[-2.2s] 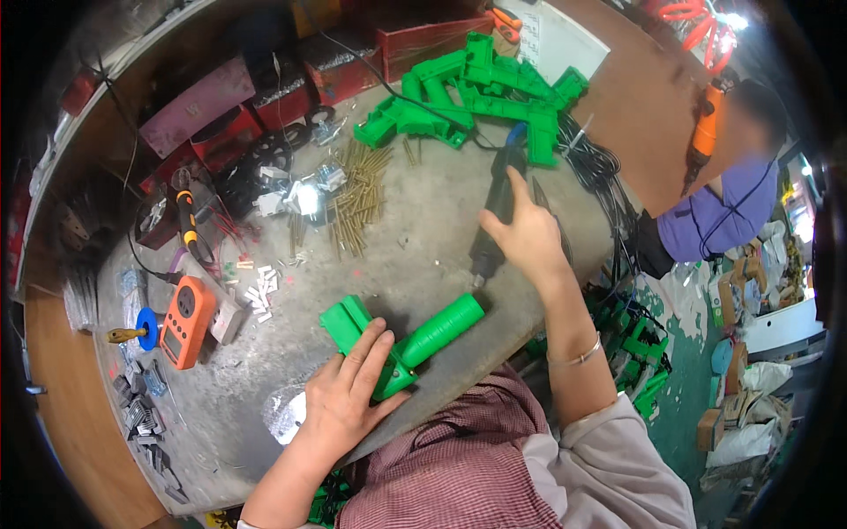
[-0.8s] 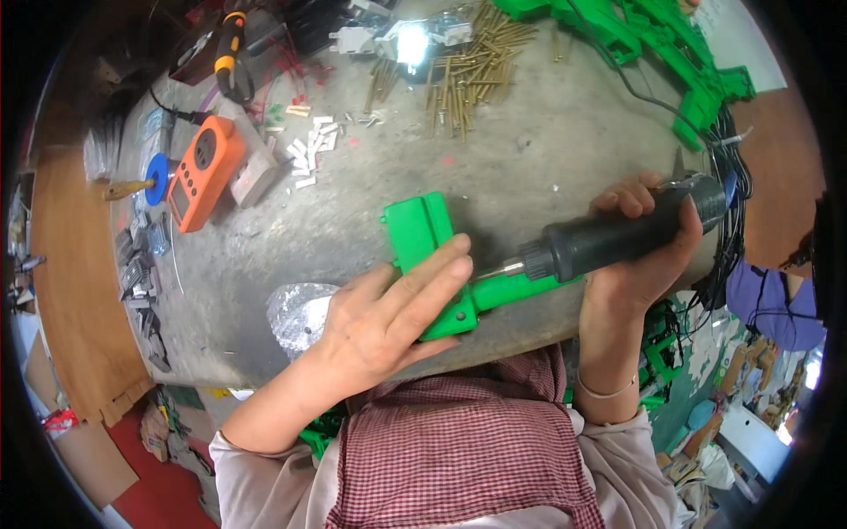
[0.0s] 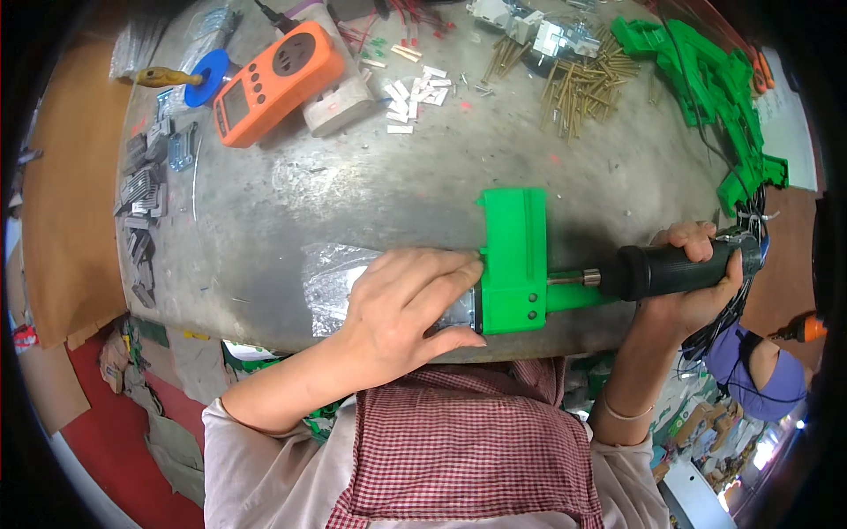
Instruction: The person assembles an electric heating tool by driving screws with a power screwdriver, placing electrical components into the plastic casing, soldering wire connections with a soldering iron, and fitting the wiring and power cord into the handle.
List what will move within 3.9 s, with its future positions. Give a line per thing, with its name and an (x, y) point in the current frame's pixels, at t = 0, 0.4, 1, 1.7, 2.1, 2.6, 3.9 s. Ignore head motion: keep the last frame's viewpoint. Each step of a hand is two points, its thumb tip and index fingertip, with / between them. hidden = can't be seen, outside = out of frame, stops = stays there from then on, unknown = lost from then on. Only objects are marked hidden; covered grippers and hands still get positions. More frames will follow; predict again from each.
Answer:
black power screwdriver: (668, 268) (666, 263) (661, 304) (656, 312) (653, 310) (711, 239) (703, 188)
green tool casing with metal heating plate: (487, 284) (485, 280) (478, 283) (485, 286) (486, 285) (487, 287) (463, 266)
left hand: (478, 340)/(474, 269) (469, 335)/(471, 258) (445, 314)/(456, 260) (485, 336)/(471, 254) (491, 340)/(476, 257) (457, 344)/(460, 260) (355, 79)/(360, 69)
right hand: (737, 257)/(712, 233) (744, 248)/(718, 215) (734, 296)/(716, 268) (733, 313)/(720, 284) (727, 314)/(714, 286) (740, 224)/(720, 199) (490, 68)/(483, 42)

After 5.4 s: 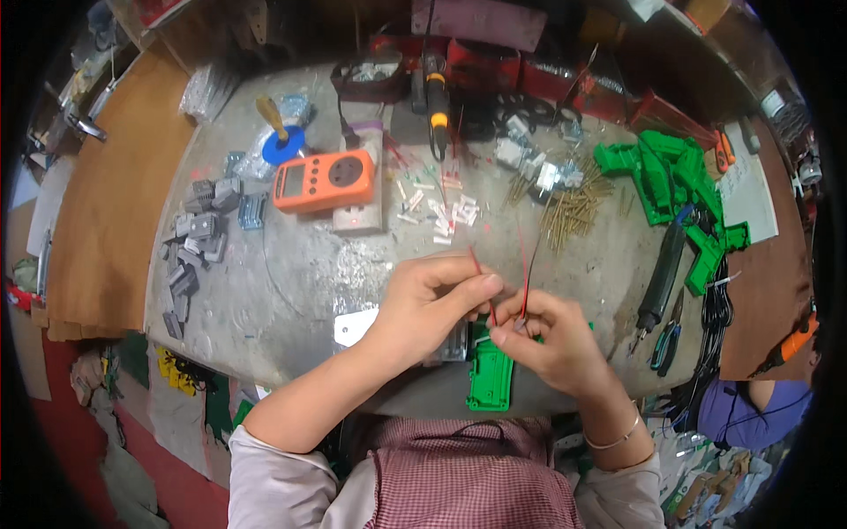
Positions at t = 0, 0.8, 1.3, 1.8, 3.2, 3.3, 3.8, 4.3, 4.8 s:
small component with red and black wires: (520, 315) (543, 320) (505, 327) (581, 312) (514, 347) (497, 399) (478, 405) (487, 369) (494, 332)
left hand: (491, 282)/(498, 285) (493, 361)/(482, 341) (489, 357)/(496, 311) (488, 353)/(494, 308) (499, 370)/(502, 309) (516, 388)/(516, 316) (506, 368)/(511, 325) (509, 342)/(507, 314) (496, 297)/(504, 271)
right hand: (494, 330)/(498, 318) (526, 335)/(532, 323) (516, 339)/(517, 328) (589, 310)/(584, 300) (581, 339)/(589, 327) (561, 379)/(570, 357) (551, 382)/(563, 356) (551, 362)/(562, 331) (496, 327)/(500, 311)

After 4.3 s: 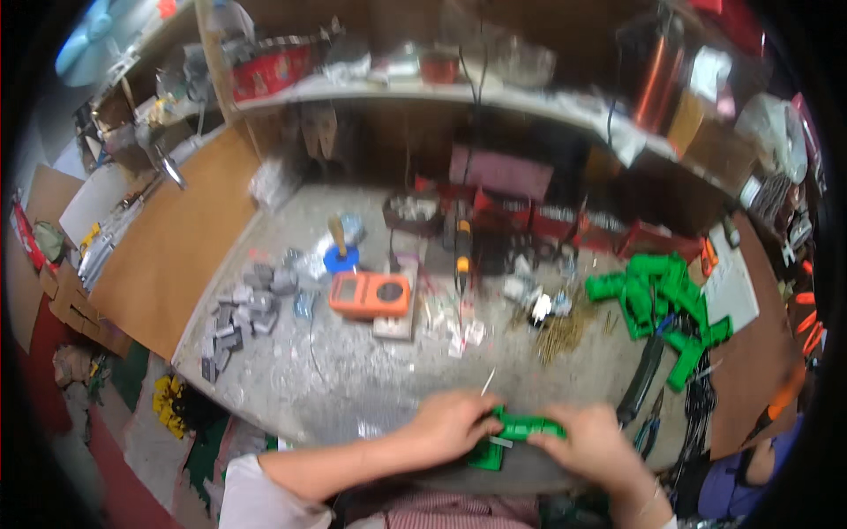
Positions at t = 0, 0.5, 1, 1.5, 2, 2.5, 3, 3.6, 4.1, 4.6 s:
small component with red and black wires: (479, 445) (487, 419) (481, 418) (485, 423) (483, 424) (496, 423) (488, 421) (487, 425) stops
left hand: (498, 426)/(499, 405) (490, 390)/(498, 373) (476, 391)/(483, 375) (486, 396)/(478, 406) (479, 413)/(472, 413) (502, 413)/(505, 401) (479, 406)/(480, 402) (493, 401)/(495, 395) (491, 406)/(497, 397) (488, 406)/(494, 397)
right hand: (531, 441)/(542, 418) (490, 416)/(494, 404) (497, 420)/(503, 411) (491, 431)/(495, 420) (499, 441)/(494, 429) (525, 408)/(526, 402) (518, 384)/(518, 377) (518, 400)/(514, 392) (509, 405)/(511, 408) (504, 412)/(508, 414)

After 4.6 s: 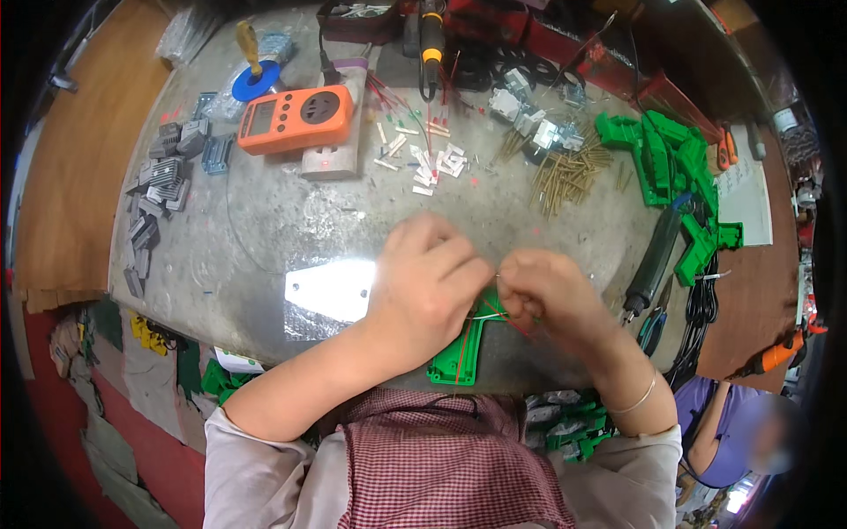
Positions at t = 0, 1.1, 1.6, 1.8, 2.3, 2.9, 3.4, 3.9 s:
small component with red and black wires: (476, 315) hidden (472, 304) (476, 302) (490, 299) stops
left hand: (475, 281)/(485, 270) (491, 330)/(511, 315) (465, 278)/(463, 273) (469, 275)/(473, 268) (473, 322)/(484, 316) (477, 333)/(486, 325) stops
right hand: (500, 293)/(503, 295) (549, 285)/(554, 297) (576, 270)/(575, 274) (487, 348)/(498, 343) (504, 354)/(503, 340) (506, 331)/(513, 334) (495, 336)/(503, 332) (509, 325)/(497, 349)

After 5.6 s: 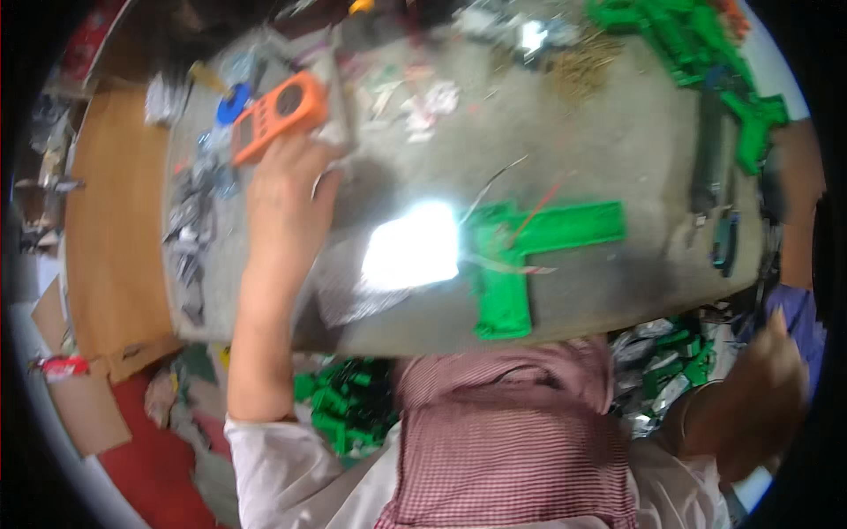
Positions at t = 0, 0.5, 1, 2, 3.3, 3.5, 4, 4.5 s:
green tool casing with metal heating plate: (479, 242) (422, 244) (414, 240) (419, 257) stops
black power cord: hidden hidden (742, 180) hidden (638, 170) (637, 172) (642, 180) (646, 181)
left hand: (319, 183)/(319, 163) (406, 297)/(393, 206) (386, 286)/(354, 198) (572, 381)/(582, 304) (353, 145)/(349, 138) (360, 142)/(355, 134) (466, 251)/(457, 234) (470, 271)/(457, 254)
right hand: (723, 372)/(727, 339) (755, 171)/(756, 169) (747, 165)/(749, 166) (802, 297)/(767, 252) (550, 248)/(547, 251) (536, 257)/(535, 252) (519, 266)/(528, 271) (512, 276)/(522, 279)

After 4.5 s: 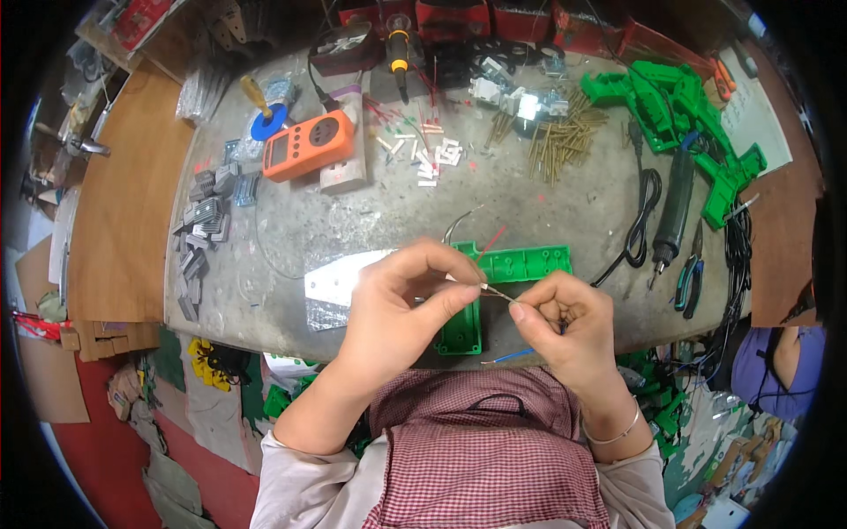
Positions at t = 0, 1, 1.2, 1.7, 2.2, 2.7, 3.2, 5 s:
green tool casing with metal heating plate: (443, 278) (443, 278) (443, 278) (443, 278) (443, 278) (443, 278) (443, 278) (409, 280)
black power cord: (635, 242) (625, 246) (618, 248) (603, 248) (592, 253) (601, 245) (601, 242) (613, 243)
small white insulating sleeve: (472, 283) (524, 306) (512, 285) (485, 276) (486, 288) hidden hidden (476, 333)
left hand: (479, 298)/(470, 282) (392, 315)/(404, 289) (466, 306)/(475, 284) (465, 282)/(467, 269) (470, 291)/(471, 278) (463, 293)/(466, 285) (469, 306)/(471, 295) (476, 271)/(475, 254)
right hand: (512, 310)/(520, 314) (527, 312)/(529, 306) (518, 291)/(515, 281) (491, 273)/(492, 268) (493, 272)/(494, 276) (492, 288)/(498, 279) (491, 298)/(496, 289) (585, 341)/(573, 335)

